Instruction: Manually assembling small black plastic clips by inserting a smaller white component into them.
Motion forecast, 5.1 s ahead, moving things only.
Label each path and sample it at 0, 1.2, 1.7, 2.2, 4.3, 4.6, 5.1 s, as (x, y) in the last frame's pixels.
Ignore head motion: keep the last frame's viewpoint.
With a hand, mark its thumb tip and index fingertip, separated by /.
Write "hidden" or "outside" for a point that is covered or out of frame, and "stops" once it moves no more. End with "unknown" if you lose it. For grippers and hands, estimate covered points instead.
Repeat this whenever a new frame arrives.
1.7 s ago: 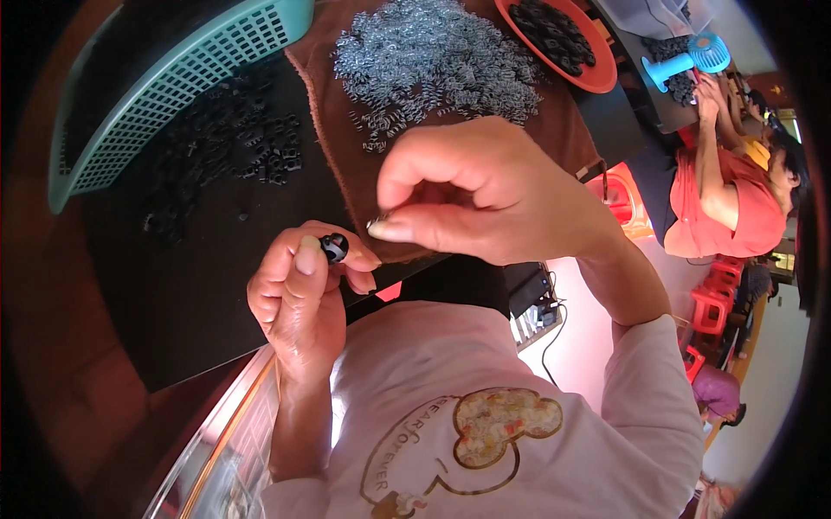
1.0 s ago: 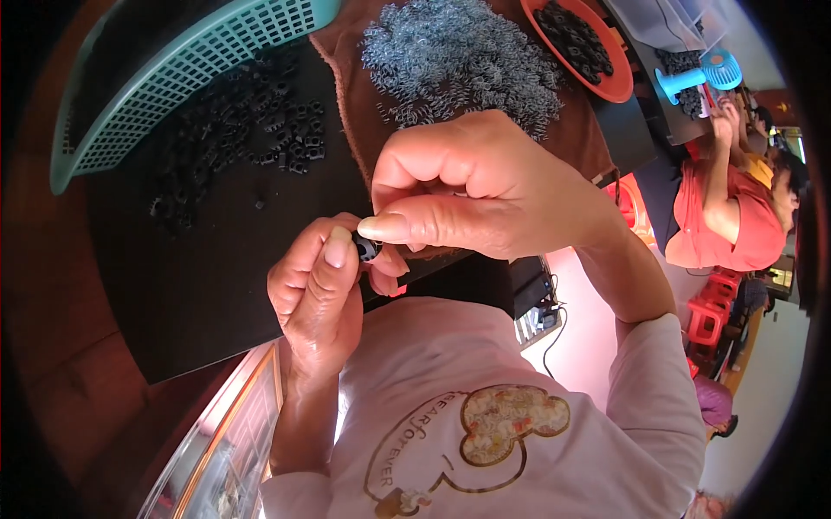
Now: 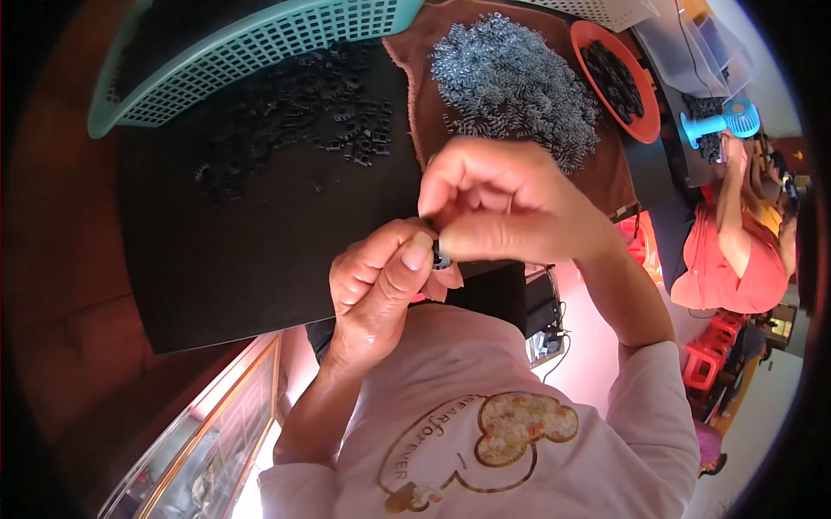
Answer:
black plastic clip housing: (440, 256) (422, 230) (434, 227) (437, 228) (456, 236) (447, 231) hidden
small black plastic plunger: hidden (459, 189) (454, 221) (454, 222) (452, 218) (444, 218) hidden
left hand: (414, 245)/(446, 252) (394, 223)/(433, 235) (405, 219)/(443, 233) (414, 223)/(446, 236) (440, 235)/(452, 226) (434, 237)/(444, 225) (420, 230)/(442, 216)
right hand: (436, 237)/(442, 218) (474, 191)/(458, 176) (480, 220)/(475, 215) (480, 224)/(480, 224) (456, 246)/(464, 201) (460, 227)/(453, 190) (446, 231)/(455, 200)

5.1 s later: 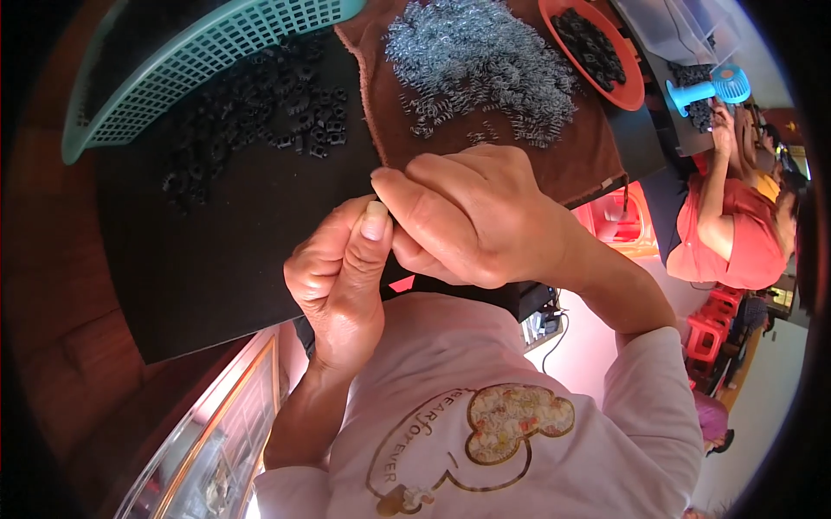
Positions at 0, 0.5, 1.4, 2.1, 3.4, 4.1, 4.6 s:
black plastic clip housing: hidden hidden hidden hidden (356, 208) (377, 210) (384, 219)
left hand: (367, 224)/(394, 206) (388, 224)/(419, 218) (391, 222)/(422, 225) (412, 234)/(431, 233) (344, 221)/(354, 200) (363, 220)/(377, 200) (361, 225)/(379, 196)
right hand: (398, 221)/(399, 188) (610, 54)/(614, 25) (313, 128)/(315, 123) (254, 168)/(250, 158) (526, 123)/(521, 101) (507, 140)/(507, 130) (447, 193)/(443, 191)

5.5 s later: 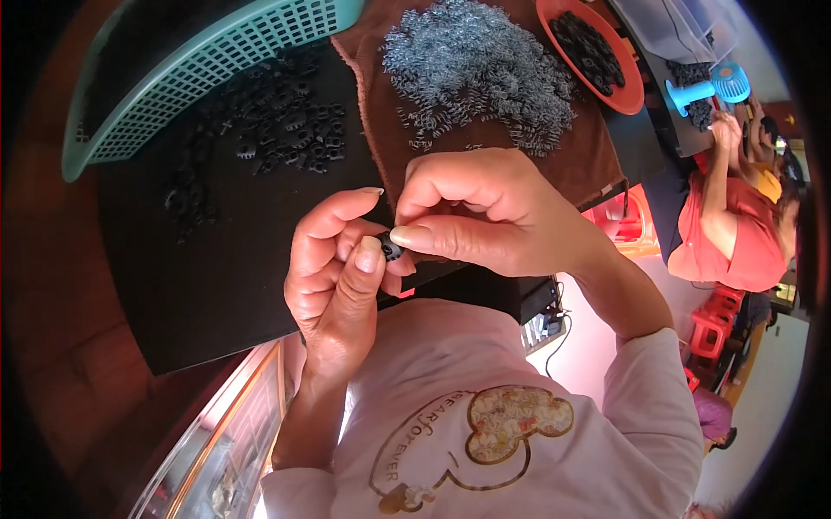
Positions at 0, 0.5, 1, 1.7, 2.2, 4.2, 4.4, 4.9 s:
black plastic clip housing: (388, 247) (382, 239) (383, 239) (375, 232) (372, 233) (412, 233) stops
small black plastic plunger: hidden hidden hidden (318, 104) (388, 226) (408, 211) (411, 217) (415, 218)
left hand: (368, 249)/(365, 194) (361, 240)/(351, 185) (359, 243)/(380, 233) (347, 238)/(372, 230) (338, 232)/(366, 226) (391, 233)/(408, 236) (400, 237)/(415, 238) (403, 237)/(417, 236)
right hand: (409, 246)/(411, 232) (407, 244)/(403, 230) (375, 117)/(371, 107) (336, 112)/(336, 99) (409, 221)/(411, 215) (424, 219)/(427, 209) (426, 222)/(422, 212) (421, 262)/(428, 213)

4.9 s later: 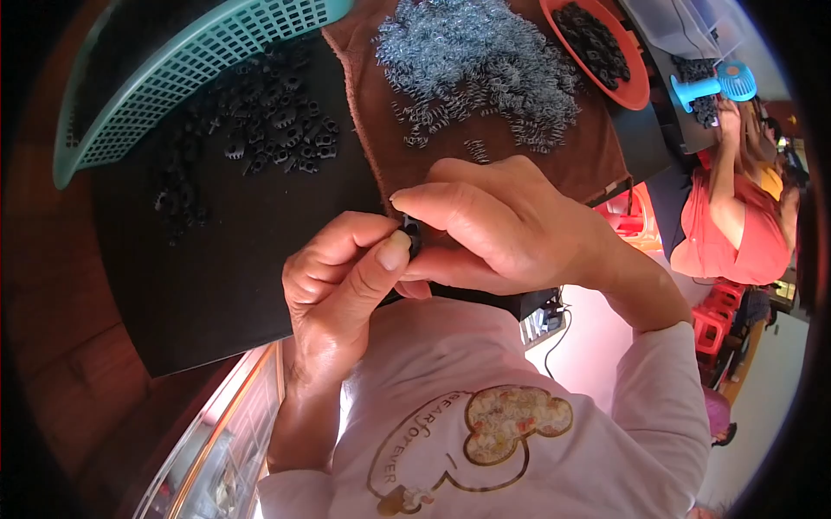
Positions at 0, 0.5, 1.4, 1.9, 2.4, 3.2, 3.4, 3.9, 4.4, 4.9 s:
black plastic clip housing: hidden hidden hidden hidden hidden (290, 169) (358, 208) (363, 253) (371, 251) (377, 252)
left hand: (396, 243)/(411, 241) (386, 235)/(402, 239) (379, 238)/(409, 234) (394, 243)/(415, 235) (395, 247)/(417, 239) (380, 249)/(400, 241) (324, 243)/(362, 223) (326, 268)/(356, 258) (343, 258)/(370, 253) (343, 259)/(378, 252)
right hand: (415, 268)/(422, 217) (413, 242)/(433, 212) (603, 42)/(608, 30) (425, 87)/(417, 62) (248, 165)/(254, 156) (317, 174)/(282, 159) (377, 226)/(348, 194) (387, 270)/(372, 245) (516, 126)/(528, 127) (503, 117)/(508, 115)

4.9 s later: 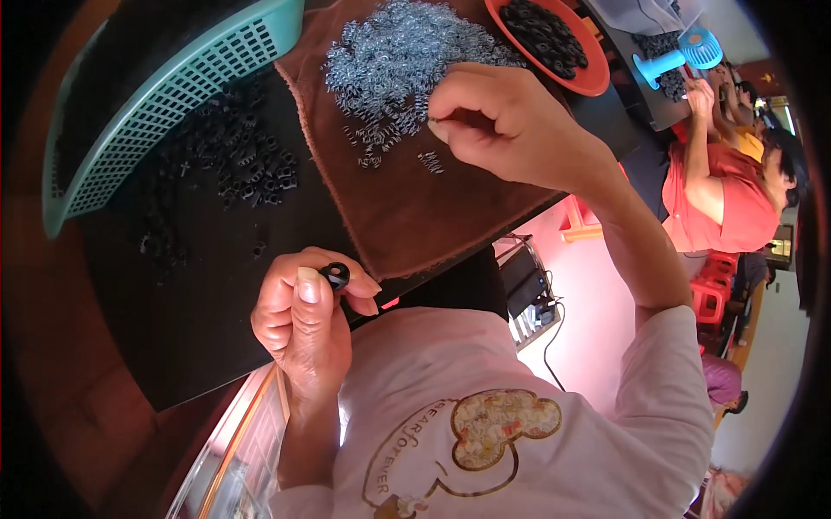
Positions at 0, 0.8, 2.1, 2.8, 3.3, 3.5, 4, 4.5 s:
black plastic clip housing: (335, 275) (317, 275) (325, 275) (322, 275) (318, 275) (317, 275) (312, 272) (318, 267)
left hand: (303, 286)/(339, 275) (276, 276)/(329, 264) (291, 281)/(336, 272) (289, 282)/(332, 272) unknown
right hand: (449, 126)/(454, 123) (339, 271)/(314, 261) (312, 160)/(315, 154) (304, 156)/(308, 151) (309, 158)/(310, 149) (304, 157)/(304, 149) (332, 240)/(337, 231) (345, 260)/(349, 253)

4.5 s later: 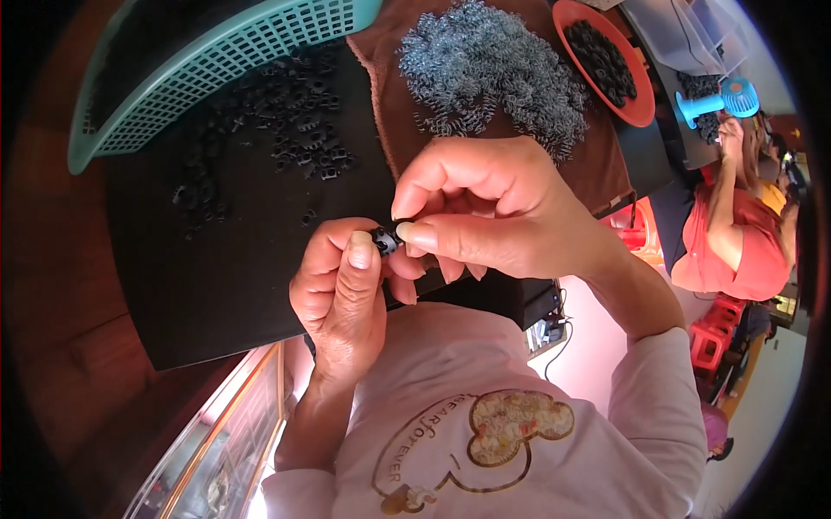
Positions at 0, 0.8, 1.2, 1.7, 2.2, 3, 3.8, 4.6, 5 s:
black plastic clip housing: (384, 241) (393, 245) (393, 235) (406, 235) hidden hidden hidden hidden hidden
left hand: (352, 245)/(384, 233) (370, 246)/(394, 242) (372, 243)/(398, 237) (370, 244)/(388, 227) (386, 246)/(405, 238) (391, 245)/(420, 235) (411, 251)/(435, 243) (408, 250)/(430, 241) (385, 247)/(387, 222)
right hand: (419, 238)/(423, 232) (417, 246)/(426, 243) (417, 227)/(403, 203) (413, 256)/(423, 202) (419, 249)/(428, 219) (622, 72)/(624, 53) (354, 138)/(344, 135) (340, 146)/(345, 132) (418, 186)/(391, 153)

